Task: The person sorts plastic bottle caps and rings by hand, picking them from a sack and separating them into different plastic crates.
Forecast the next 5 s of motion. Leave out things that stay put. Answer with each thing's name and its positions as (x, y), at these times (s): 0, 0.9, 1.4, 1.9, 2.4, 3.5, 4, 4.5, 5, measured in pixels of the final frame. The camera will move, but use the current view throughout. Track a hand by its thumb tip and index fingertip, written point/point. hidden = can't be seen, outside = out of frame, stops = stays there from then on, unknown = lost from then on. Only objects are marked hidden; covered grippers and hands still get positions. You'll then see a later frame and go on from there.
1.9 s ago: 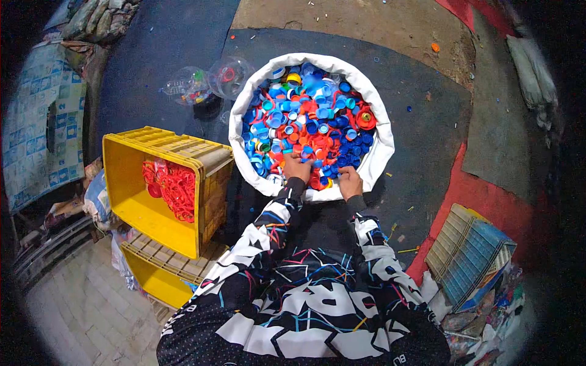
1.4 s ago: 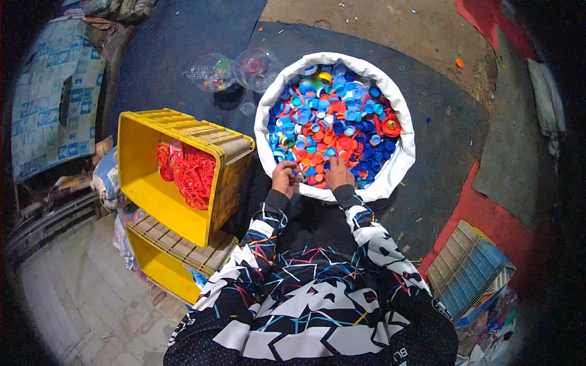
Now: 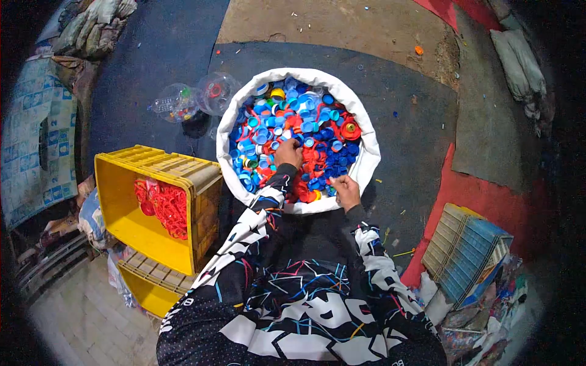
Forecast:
handful of dark blue caps: hidden (199, 253) (191, 336) (207, 361) hidden hidden hidden hidden hidden
handful of dark blue caps: (331, 190) (222, 226) (192, 324) (195, 355) hidden hidden hidden hidden hidden
left hand: (301, 148)/(297, 144) (184, 250)/(190, 242) (187, 335)/(185, 334) (208, 365)/(205, 363) outside/(197, 361) (241, 237)/(248, 236) (251, 222)/(256, 223) (228, 193)/(233, 192) (248, 176)/(252, 179)
right hand: (332, 179)/(336, 185) (220, 218)/(208, 214) (189, 325)/(184, 319) (198, 357)/(195, 355) (186, 356)/(187, 354) (308, 209)/(310, 201) (291, 166)/(294, 158) (308, 147)/(313, 141) (350, 130)/(359, 133)

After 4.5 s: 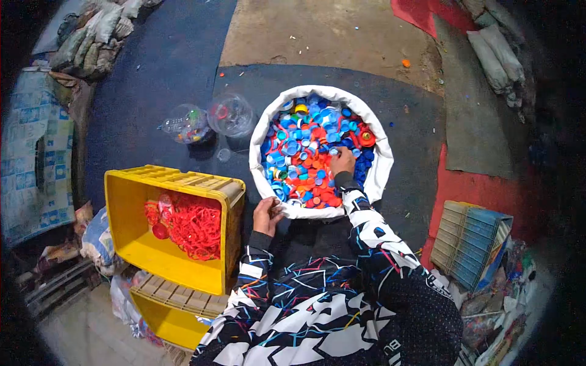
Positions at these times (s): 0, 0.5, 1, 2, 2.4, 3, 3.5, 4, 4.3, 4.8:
large red lid: (366, 138) (362, 134) (353, 165) (350, 178) (350, 178) (350, 178) (350, 179) (330, 193) (241, 229) (189, 251)
bunch of red plastic handle rings: hidden hidden (341, 152) (331, 146) (309, 166) (330, 197) (352, 203) (328, 195) (249, 235) (185, 248)
red plastic ring with handle: hidden hidden hidden hidden (353, 121) (350, 124) (377, 149) (360, 157) (296, 179) (183, 239)
left hand: (269, 199)/(274, 199) (289, 182)/(291, 184) (340, 145)/(340, 145) (324, 150)/(323, 157) (297, 174)/(298, 175) (311, 178)/(317, 181) (351, 179)/(343, 184) (308, 179)/(312, 185) (223, 234)/(231, 228) (174, 262)/(184, 254)
right hand: (335, 153)/(339, 148) (367, 137)/(374, 140) (353, 171)/(363, 165) (366, 159)/(369, 155) (357, 125)/(359, 125) (361, 126)/(364, 126) (388, 155)/(389, 157) (372, 158)/(374, 161) (302, 188)/(304, 191) (197, 239)/(200, 237)

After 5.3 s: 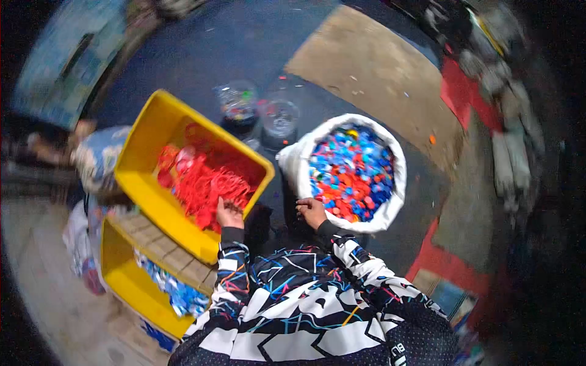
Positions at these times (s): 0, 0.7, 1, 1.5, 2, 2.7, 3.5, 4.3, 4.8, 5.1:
handful of light blue caps: hidden hidden hidden hidden hidden hidden hidden hidden (331, 179) (336, 164)
handful of light blue caps: hidden hidden hidden hidden hidden hidden hidden (372, 186) (367, 179) (363, 175)
left hand: (220, 197)/(228, 201) (349, 199)/(344, 204) (341, 210)/(336, 214) (351, 198)/(347, 191) (352, 194)/(349, 183) (338, 200)/(334, 192) (343, 174)/(338, 169) (345, 173)/(344, 165) (331, 181)/(328, 179) (338, 165)/(332, 160)
right hand: (300, 207)/(299, 202) (374, 208)/(374, 207) (372, 184)/(375, 179) (379, 191)/(382, 185) (372, 208)/(370, 207) (359, 197)/(360, 191) (367, 178)/(371, 174) (368, 186)/(369, 182) (355, 171)/(354, 166) (361, 179)/(366, 173)

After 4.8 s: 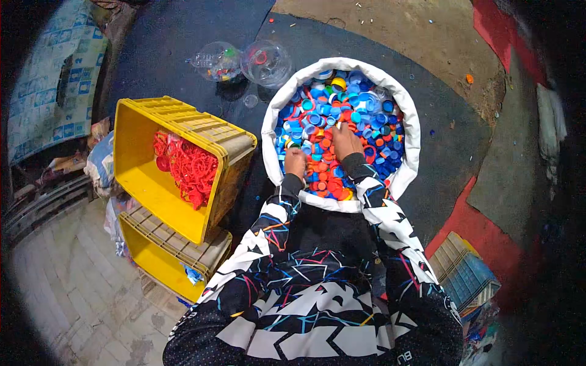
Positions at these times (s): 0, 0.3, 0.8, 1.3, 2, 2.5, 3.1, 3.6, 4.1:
handful of light blue caps: (305, 152) (309, 131) (298, 141) (275, 191) (173, 238) (170, 292) hidden hidden hidden
handful of light blue caps: (354, 151) (348, 145) (335, 134) (315, 118) (188, 224) (162, 278) hidden hidden hidden
left hand: (306, 154)/(301, 151) (312, 133)/(302, 127) (304, 143)/(301, 139) (273, 183)/(278, 179) (168, 241)/(169, 232) (170, 297)/(170, 293) (152, 264)/(154, 264) (233, 165)/(242, 173) (337, 187)/(334, 187)
right hand: (338, 138)/(337, 132) (345, 152)/(352, 142) (325, 132)/(332, 132) (311, 119)/(322, 115) (191, 226)/(182, 212) (161, 279)/(163, 278) (170, 252)/(168, 245) (307, 196)/(308, 183) (377, 171)/(386, 169)

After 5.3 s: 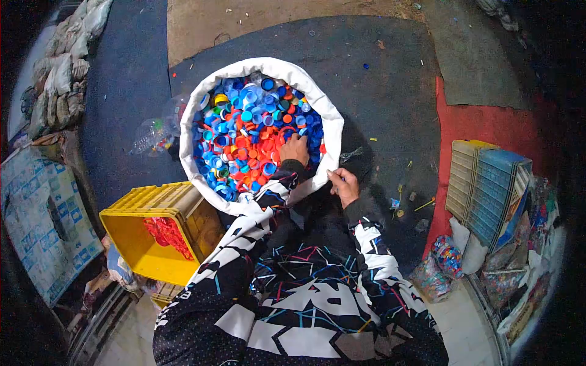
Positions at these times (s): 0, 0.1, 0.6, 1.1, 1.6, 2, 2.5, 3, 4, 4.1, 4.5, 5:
handful of dark blue caps: hidden hidden (321, 152) (312, 148) (308, 141) (325, 161) (331, 164) (275, 194) (270, 354) (272, 360) (262, 363) outside
handful of dark blue caps: hidden hidden hidden hidden hidden hidden hidden (253, 207) (281, 362) outside outside outside
left hand: (304, 148)/(302, 140) (302, 148)/(303, 142) (301, 152)/(300, 146) (285, 159)/(280, 154) (272, 171)/(268, 174) (296, 150)/(298, 140) (299, 138)/(299, 131) (250, 201)/(251, 194) (281, 364)/(276, 361) outside outside outside/(258, 364)
right hand: (329, 173)/(330, 177) (324, 170)/(325, 171) (317, 154)/(320, 149) (308, 146)/(313, 145) (303, 140)/(310, 140) (327, 161)/(322, 154) (338, 172)/(328, 161) (284, 198)/(264, 179) (268, 354)/(266, 354) (272, 361)/(268, 360) (262, 364)/(260, 363) outside

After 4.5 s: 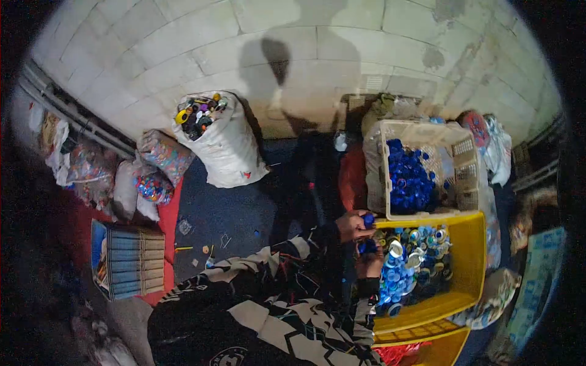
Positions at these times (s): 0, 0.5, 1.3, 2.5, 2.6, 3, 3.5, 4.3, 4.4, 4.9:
handful of dark blue caps: (365, 247) (391, 207) hidden hidden hidden hidden hidden hidden hidden hidden
handful of dark blue caps: (368, 220) (393, 185) hidden hidden hidden hidden hidden hidden hidden hidden
left hand: (371, 231)/(372, 227) (395, 196)/(386, 196) (404, 159)/(407, 159) (318, 289)/(314, 291) (316, 301)/(311, 302) (298, 345)/(293, 343) outside outside stops
right hand: (364, 252)/(370, 241) (392, 210)/(394, 198) (404, 184)/(406, 194) (313, 308)/(317, 308) (307, 319)/(310, 321) (268, 350)/(270, 350) outside outside outside outside

